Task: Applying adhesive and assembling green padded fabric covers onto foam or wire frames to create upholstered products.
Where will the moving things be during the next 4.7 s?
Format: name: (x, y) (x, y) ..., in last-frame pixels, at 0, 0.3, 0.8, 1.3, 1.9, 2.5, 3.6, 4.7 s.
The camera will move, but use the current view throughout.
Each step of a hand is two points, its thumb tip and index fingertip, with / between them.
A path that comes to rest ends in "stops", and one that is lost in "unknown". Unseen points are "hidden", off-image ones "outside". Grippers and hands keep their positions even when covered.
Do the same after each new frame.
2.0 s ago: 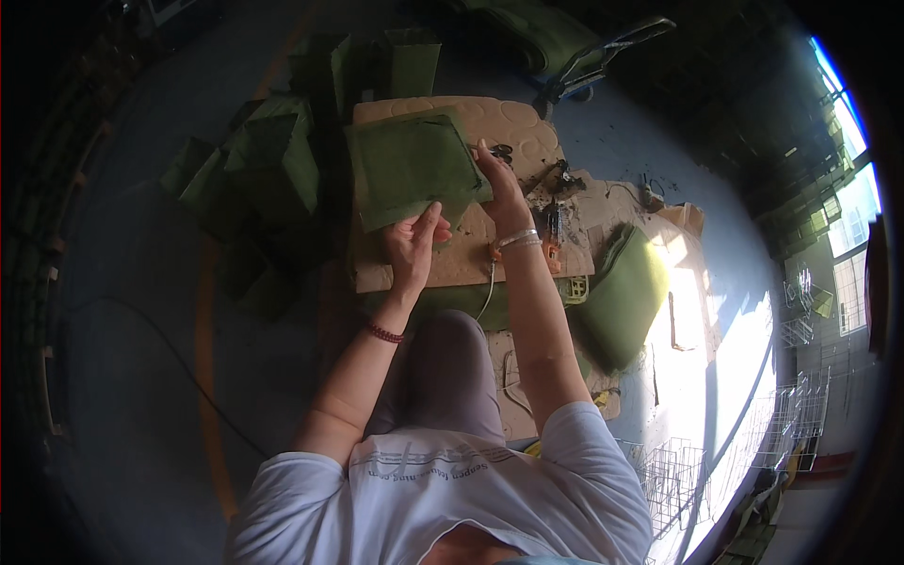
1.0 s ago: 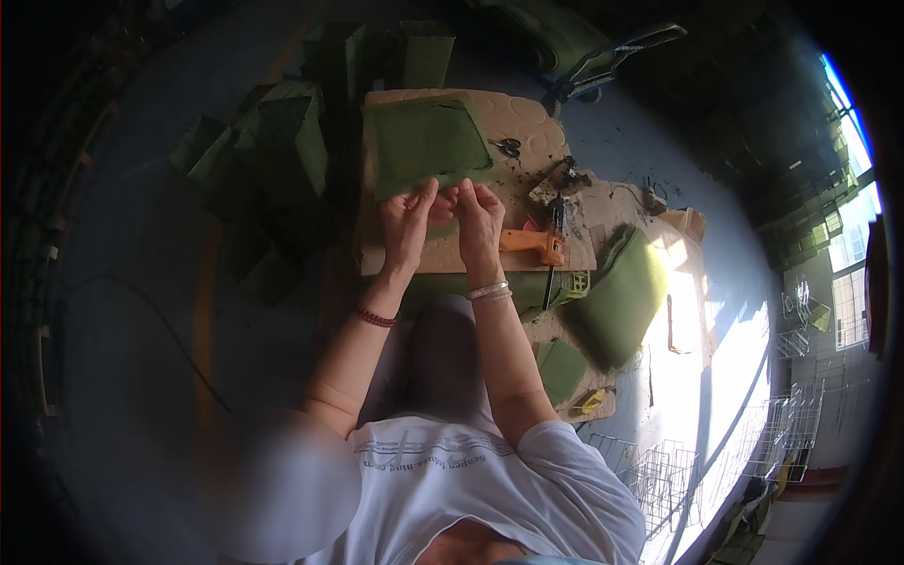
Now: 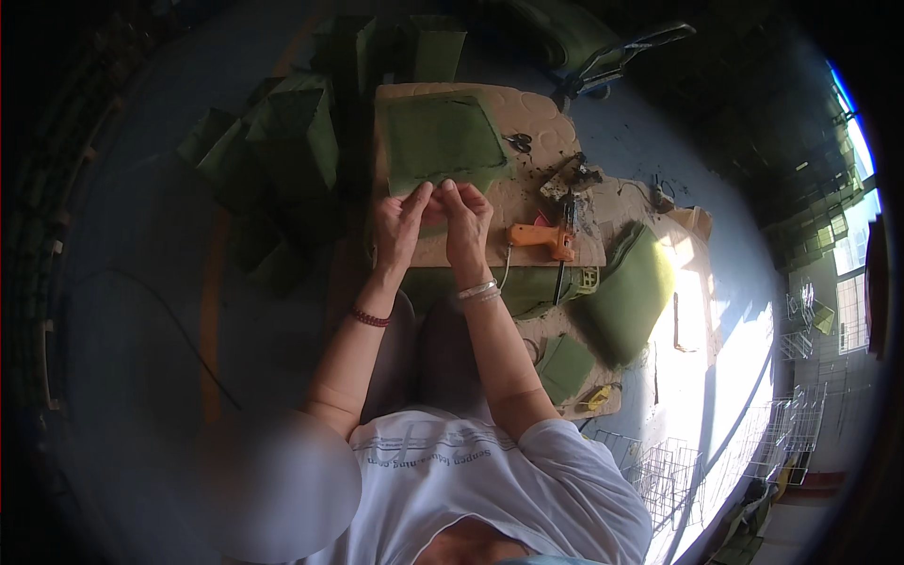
green fabric-covered box: (442, 148) (441, 148) (443, 149) (411, 144) (425, 149) (432, 150) stops
left hand: (427, 183)/(436, 196) (413, 177)/(420, 190) (394, 127)/(403, 145) (403, 163)/(417, 187) (437, 170)/(445, 183) (451, 176)/(459, 196) (344, 92)/(355, 101) (349, 114)/(354, 103)
right hand: (444, 180)/(438, 190) (431, 178)/(427, 187) (435, 179)/(434, 189) (518, 166)/(501, 181) (479, 170)/(473, 181) (516, 165)/(496, 167) (508, 108)/(485, 111) (529, 101)/(514, 99)

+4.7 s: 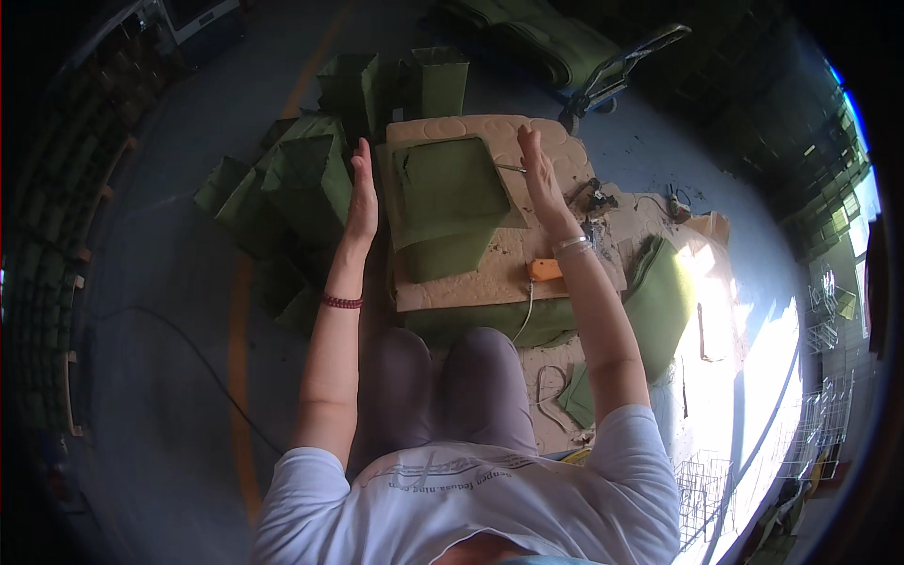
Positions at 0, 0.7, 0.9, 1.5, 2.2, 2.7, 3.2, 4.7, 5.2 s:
green fabric-covered box: (448, 198) (453, 198) (451, 199) (448, 197) (453, 203) (440, 201) (463, 198) (471, 191) (470, 194)
orange hot glue gun: (551, 267) (551, 267) (551, 267) (551, 267) (551, 267) (574, 242) (600, 289) (558, 318) (532, 316)
left hand: (362, 165)/(366, 149) (409, 190)/(386, 163) (393, 198)/(368, 170) (434, 213)/(388, 175) (429, 235)/(403, 203) (403, 230)/(409, 227) (434, 223)/(446, 214) (444, 221)/(454, 206) (436, 215)/(443, 202)
right hand: (537, 136)/(523, 133) (511, 180)/(511, 163) (521, 200)/(515, 179) (488, 233)/(513, 196) (566, 273)/(560, 270) (567, 230)/(551, 230) (584, 266)/(578, 247) (516, 307)/(512, 293) (486, 313)/(484, 300)

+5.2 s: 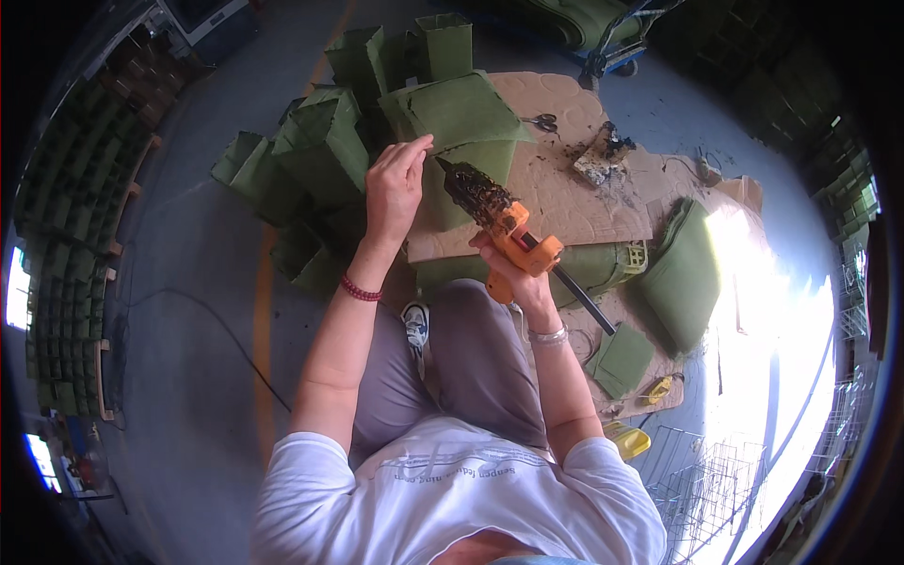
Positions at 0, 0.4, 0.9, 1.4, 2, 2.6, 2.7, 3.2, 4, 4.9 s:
green fabric-covered box: (459, 130) (460, 129) (460, 127) (458, 129) (456, 132) (454, 131) (454, 131) (453, 133) (451, 133) (441, 150)
orange hot glue gun: (506, 226) (501, 224) (501, 225) (500, 225) (501, 228) (515, 222) (516, 222) (519, 222) stops
left hand: (424, 151)/(429, 138) (423, 154)/(430, 139) (424, 152)/(430, 137) (426, 152)/(432, 137) (431, 152)/(433, 141) (429, 150)/(431, 140) (429, 150)/(431, 140) (431, 151)/(433, 141) (440, 145)/(433, 143) (456, 141)/(447, 144)
right hand: (484, 251)/(482, 238) (480, 251)/(478, 240) (483, 248)/(483, 238) (487, 248)/(485, 237) (489, 250)/(488, 237) (502, 243)/(502, 226) (503, 242)/(505, 223) (508, 237)/(509, 223) (520, 229)/(520, 220) (532, 224)/(535, 216)

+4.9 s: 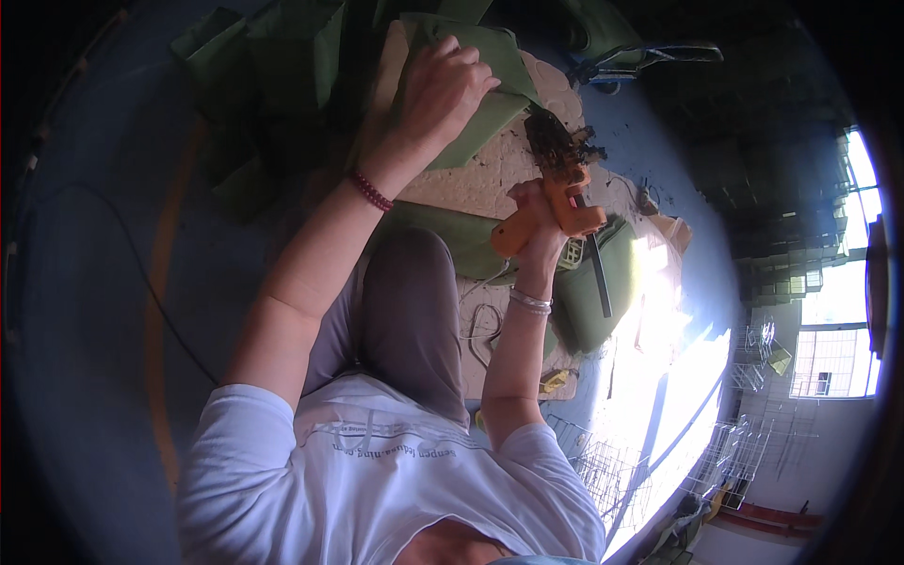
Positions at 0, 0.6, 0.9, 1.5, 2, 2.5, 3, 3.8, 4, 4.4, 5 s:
green fabric-covered box: (473, 82) (474, 89) (479, 88) (479, 87) (494, 81) (493, 78) (507, 80) (498, 77) (501, 76) (505, 77) (513, 75)
orange hot glue gun: (562, 184) (559, 186) (558, 184) (559, 185) (556, 182) (551, 180) (550, 177) (554, 196) (585, 220) (571, 200) (581, 177)
left hand: (495, 81)/(482, 79) (499, 77)/(485, 76) (505, 78)/(492, 76) (502, 82)/(490, 79) (508, 82)/(498, 76) (483, 78)/(482, 68) (485, 73)/(487, 63) (470, 85)/(479, 76) (464, 94)/(479, 88) (450, 99)/(476, 90) (454, 101)/(477, 93)
right hand: (531, 190)/(534, 183) (531, 190)/(534, 181) (528, 191)/(533, 182) (530, 191)/(534, 180) (524, 191)/(529, 177) (521, 190)/(520, 180) (514, 192)/(513, 183) (531, 207)/(530, 190) (573, 215)/(562, 200) (575, 187)/(564, 177) (589, 171)/(574, 159)

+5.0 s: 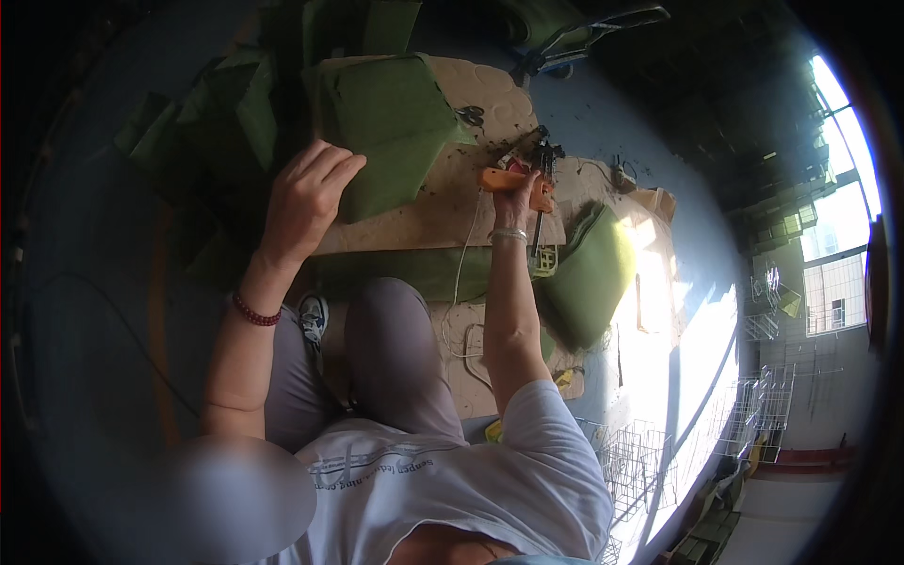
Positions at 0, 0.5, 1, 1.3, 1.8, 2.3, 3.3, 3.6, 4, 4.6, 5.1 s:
green fabric-covered box: (391, 124) (385, 123) (374, 122) (379, 125) (379, 116) (378, 116) (380, 115) (380, 115) (376, 113) stops
left hand: (342, 171)/(358, 157) (350, 171)/(354, 155) (337, 161)/(327, 135) (322, 169)/(328, 177) (389, 138)/(395, 153) (397, 147)/(402, 162) (376, 146)/(381, 168) (372, 143)/(378, 167) (349, 140)/(357, 163) (332, 143)/(341, 160) (331, 142)/(337, 155)
right hand: (538, 172)/(522, 163) (519, 174)/(488, 173) (449, 158)/(419, 159) (483, 160)/(440, 176) (430, 147)/(421, 151) (424, 151)/(418, 158) (403, 146)/(394, 158) (404, 146)/(393, 157) (382, 146)/(371, 157) (379, 143)/(372, 155) (354, 147)/(348, 158)

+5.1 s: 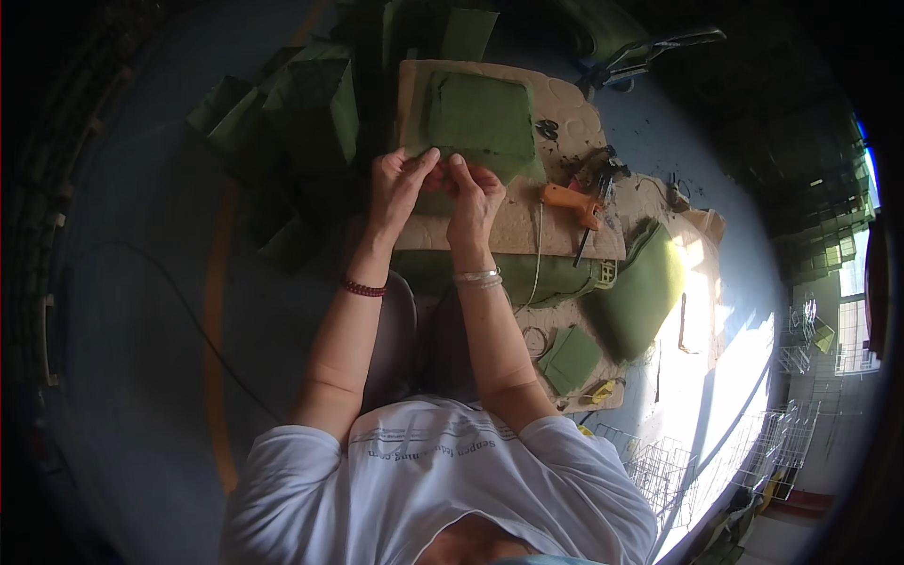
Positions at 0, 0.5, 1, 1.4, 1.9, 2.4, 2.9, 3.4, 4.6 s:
left hand: (436, 149)/(439, 161) (439, 154)/(442, 166) (451, 153)/(453, 171) (445, 154)/(449, 174) (419, 135)/(424, 162) (408, 131)/(406, 166) (417, 95)/(417, 111) (412, 100)/(418, 120) (415, 116)/(420, 137)
right hand: (456, 155)/(449, 165) (511, 163)/(496, 175) (517, 162)/(505, 166) (531, 166)/(519, 176) (551, 158)/(534, 173) (541, 158)/(529, 174) (533, 121)/(520, 125) (533, 133)/(518, 136) (537, 161)/(527, 180)

